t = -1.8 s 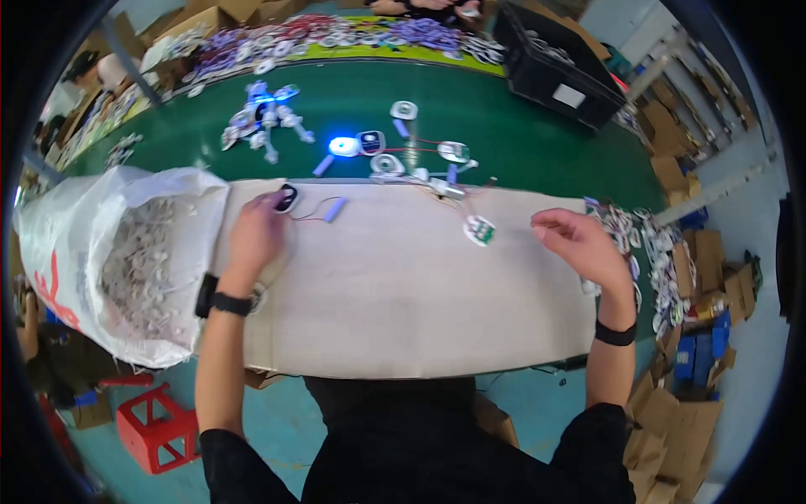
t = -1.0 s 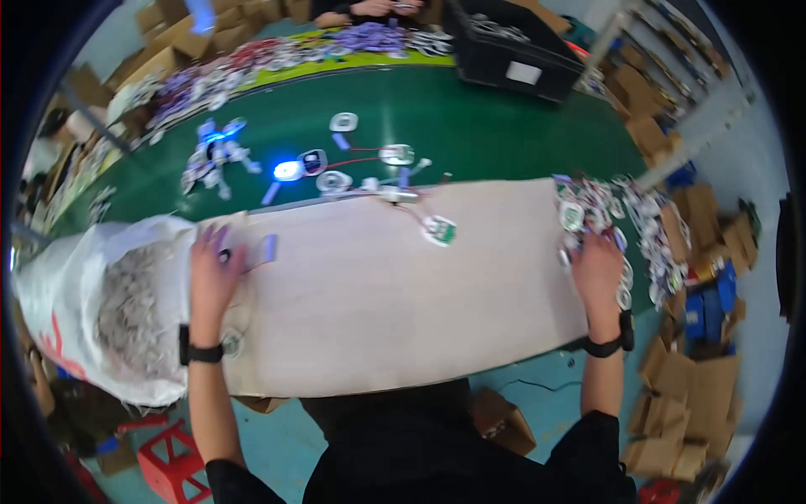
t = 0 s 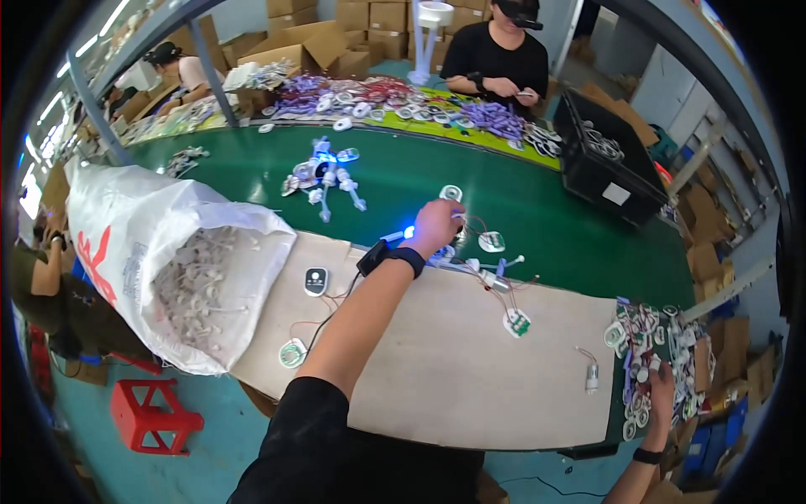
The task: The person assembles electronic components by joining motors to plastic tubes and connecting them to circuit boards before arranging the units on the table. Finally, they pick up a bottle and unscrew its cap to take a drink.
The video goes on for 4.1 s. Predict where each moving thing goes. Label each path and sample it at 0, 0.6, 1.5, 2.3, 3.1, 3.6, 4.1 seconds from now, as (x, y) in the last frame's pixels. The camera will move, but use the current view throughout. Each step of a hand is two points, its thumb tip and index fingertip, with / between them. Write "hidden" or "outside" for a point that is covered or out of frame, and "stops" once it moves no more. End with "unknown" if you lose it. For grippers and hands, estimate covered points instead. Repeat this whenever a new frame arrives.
small pump motor with wires: hidden hidden (583, 281) (543, 312) (488, 336) (485, 337) (509, 306)
clear plastic tube with white fittings: hidden hidden hidden hidden hidden (236, 257) (439, 267)
wired pump assembly with glowing blue light: (412, 233) (478, 246) (500, 279) (478, 328) stops
left hand: (463, 222)/(461, 214) (516, 284)/(524, 277) (486, 295)/(487, 276) (400, 359)/(403, 339) (208, 279)/(210, 272) (235, 253)/(234, 260) (416, 249)/(428, 247)
right hand: (656, 368)/(656, 364) (657, 369)/(671, 370) (593, 276)/(585, 266) (555, 305)/(539, 288) (492, 335)/(479, 318) (488, 338)/(476, 319) (511, 300)/(504, 280)

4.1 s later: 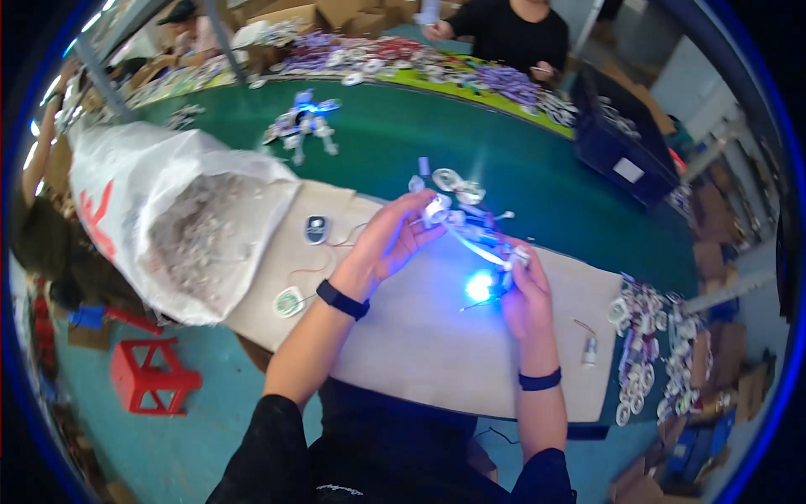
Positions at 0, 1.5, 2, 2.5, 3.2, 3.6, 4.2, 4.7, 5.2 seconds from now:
small pump motor with wires: (514, 265) (479, 268) (475, 271) (479, 276) (625, 176) (616, 198) (607, 216) (591, 228) hidden
clear plastic tube with white fittings: (443, 217) (397, 231) (402, 235) (417, 237) (572, 235) (607, 201) (569, 229) (558, 246) (566, 204)
green circuit board in white cover with battery: (470, 193) (470, 193) (470, 193) (470, 193) (470, 193) (470, 193) (470, 193) (470, 193) (457, 182)
left hand: (421, 197)/(433, 196) (464, 237)/(472, 242) (469, 242)/(476, 248) (480, 250)/(481, 249) (594, 161)/(593, 188) (434, 188)/(438, 170) (479, 244)/(470, 214) (454, 272)/(448, 272) (454, 180)/(464, 165)
right hand: (516, 258)/(510, 238) (487, 281)/(494, 247) (484, 280)/(492, 249) (486, 275)/(495, 241) (662, 196)/(660, 145) (629, 155)/(629, 144) (634, 190)/(631, 182) (606, 177)/(605, 170) (584, 154)/(585, 149)

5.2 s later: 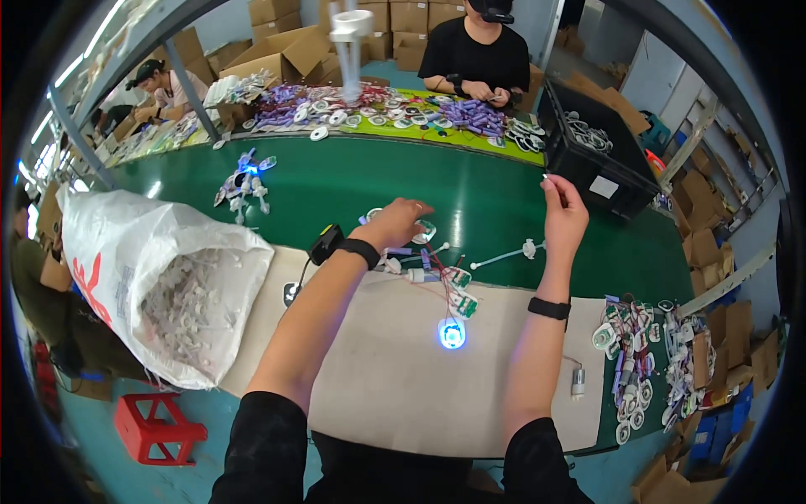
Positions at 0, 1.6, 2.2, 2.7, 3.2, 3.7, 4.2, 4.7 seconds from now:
black control panel wired to battery and light board: (291, 294) (291, 294) (291, 294) (291, 294) (291, 294) (278, 289) (288, 314) (282, 313)
clear plastic tube with white fittings: (525, 251) hidden hidden (474, 219) (456, 204) stops
green circuit board in white cover with battery: (423, 232) (438, 201) (438, 205) (425, 174) (388, 189) stops
small pump motor with wires: (578, 381) (578, 381) (578, 381) (578, 381) (578, 381) (578, 381) (580, 375) (530, 341)
black control panel wired to battery and light board: hidden hidden hidden hidden hidden (607, 298) (541, 298) hidden
left hand: (422, 229)/(430, 211) (433, 202)/(431, 189) (435, 205)/(434, 195) (422, 169)/(423, 161) (381, 198)/(380, 190) (279, 301)/(274, 271) (291, 320)/(292, 299) (295, 350)/(296, 330)
right hand: (548, 183)/(548, 178) (448, 207)/(449, 202) (450, 204)/(449, 201) (477, 233)/(475, 209) (472, 238)/(471, 224) (610, 296)/(608, 283) (572, 381)/(585, 370) (512, 340)/(526, 319)

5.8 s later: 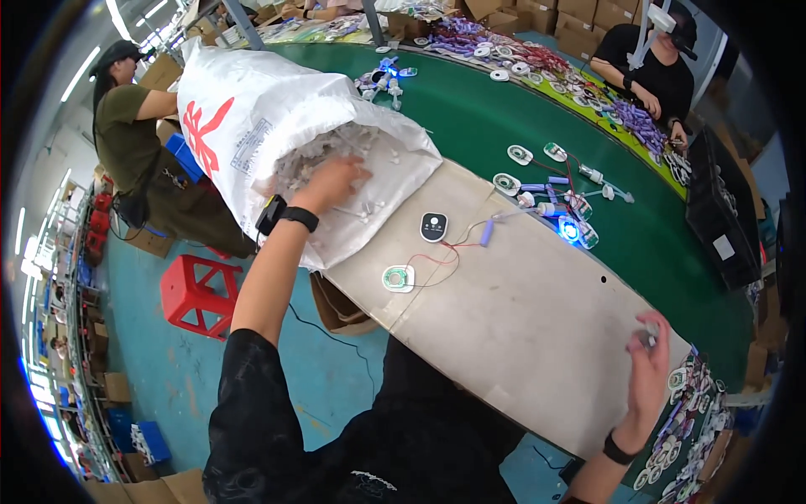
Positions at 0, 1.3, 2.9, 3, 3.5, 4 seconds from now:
small pump motor with wires: (647, 336) (642, 276) hidden hidden hidden hidden
clear plastic tube with white fittings: hidden (623, 250) (682, 235) (682, 233) (666, 219) (645, 203)
green circuit board in white cover with battery: (578, 203) (578, 203) (561, 195) (559, 194) (589, 180) (587, 175)
left hand: (351, 184)/(365, 170) (607, 264)/(610, 273) (552, 189)/(563, 181) (548, 193)/(562, 185) (582, 191)/(587, 168) (588, 173)/(581, 167)
right hand: (635, 343)/(641, 318) (630, 286)/(632, 272) (684, 197)/(682, 191) (676, 197)/(674, 192) (636, 192)/(634, 188) (613, 191)/(612, 190)

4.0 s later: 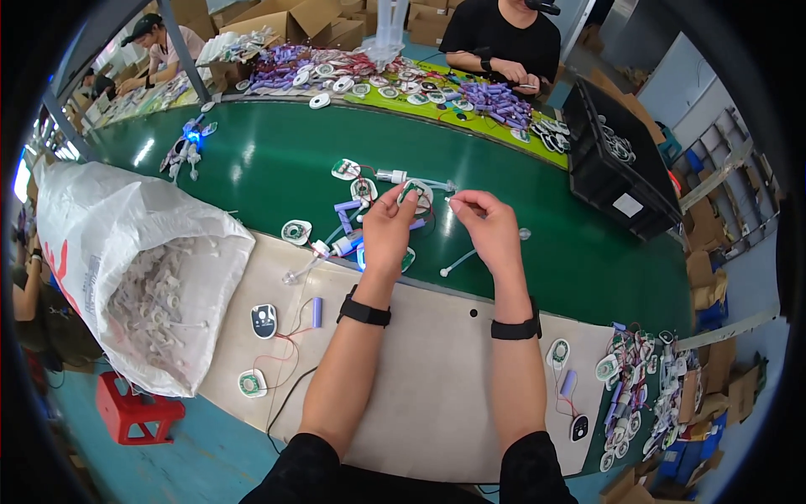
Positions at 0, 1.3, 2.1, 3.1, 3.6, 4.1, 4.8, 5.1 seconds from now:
clear plastic tube with white fittings: (469, 256) (418, 243) stops
green circuit board in white cover with battery: (416, 197) (430, 204) (423, 197) (422, 197) (427, 199) (421, 199) (427, 205) (411, 198)
left hand: (416, 194)/(409, 185) (436, 208)/(439, 199) (422, 201)/(419, 181) (422, 201)/(421, 181) (424, 202)/(424, 181) (420, 197)/(420, 182) (431, 200)/(429, 182) (418, 189)/(419, 175)
right hand: (454, 203)/(454, 201) (448, 209)/(447, 206) (442, 205)/(441, 198) (443, 203)/(443, 197) (446, 205)/(443, 198) (442, 205)/(440, 198) (440, 206)/(441, 199) (526, 193)/(538, 170)

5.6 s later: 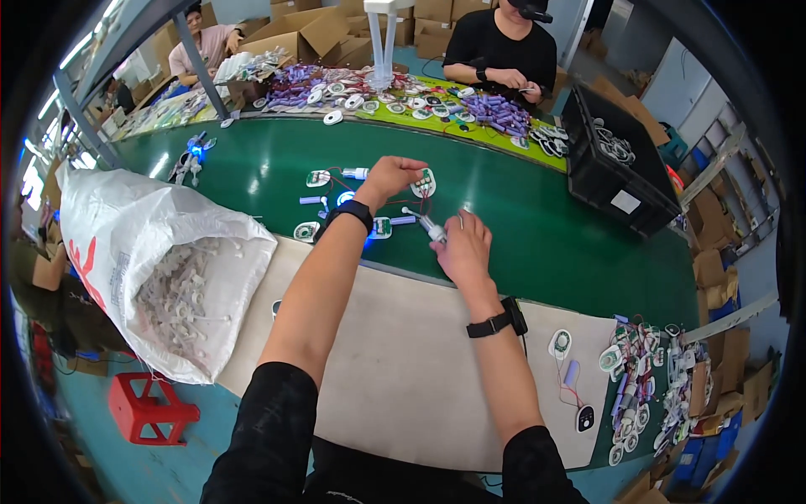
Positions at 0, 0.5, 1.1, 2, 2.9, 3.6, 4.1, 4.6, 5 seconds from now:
green circuit board in white cover with battery: (423, 183) (410, 193) stops
wired pump assembly with glowing blue light: (364, 233) (364, 233) (343, 226) (392, 235) (369, 218) stops
small pump motor with wires: hidden hidden hidden hidden hidden (671, 388) (581, 349) (440, 320) (434, 326)
left hand: (419, 175)/(422, 168) (345, 212)/(341, 199) (355, 236)/(340, 200) (461, 249)/(455, 229) (390, 266)/(390, 247) (240, 316)/(242, 301) (206, 335)/(201, 323) (196, 273)/(198, 261) (213, 227)/(209, 211)
right hand: (438, 239)/(451, 225) (475, 224)/(485, 212) (483, 312)/(485, 306) (575, 425)/(595, 402) (622, 389)/(635, 373) (677, 380)/(670, 376) (578, 357)/(580, 307) (434, 320)/(431, 296) (427, 333)/(426, 304)

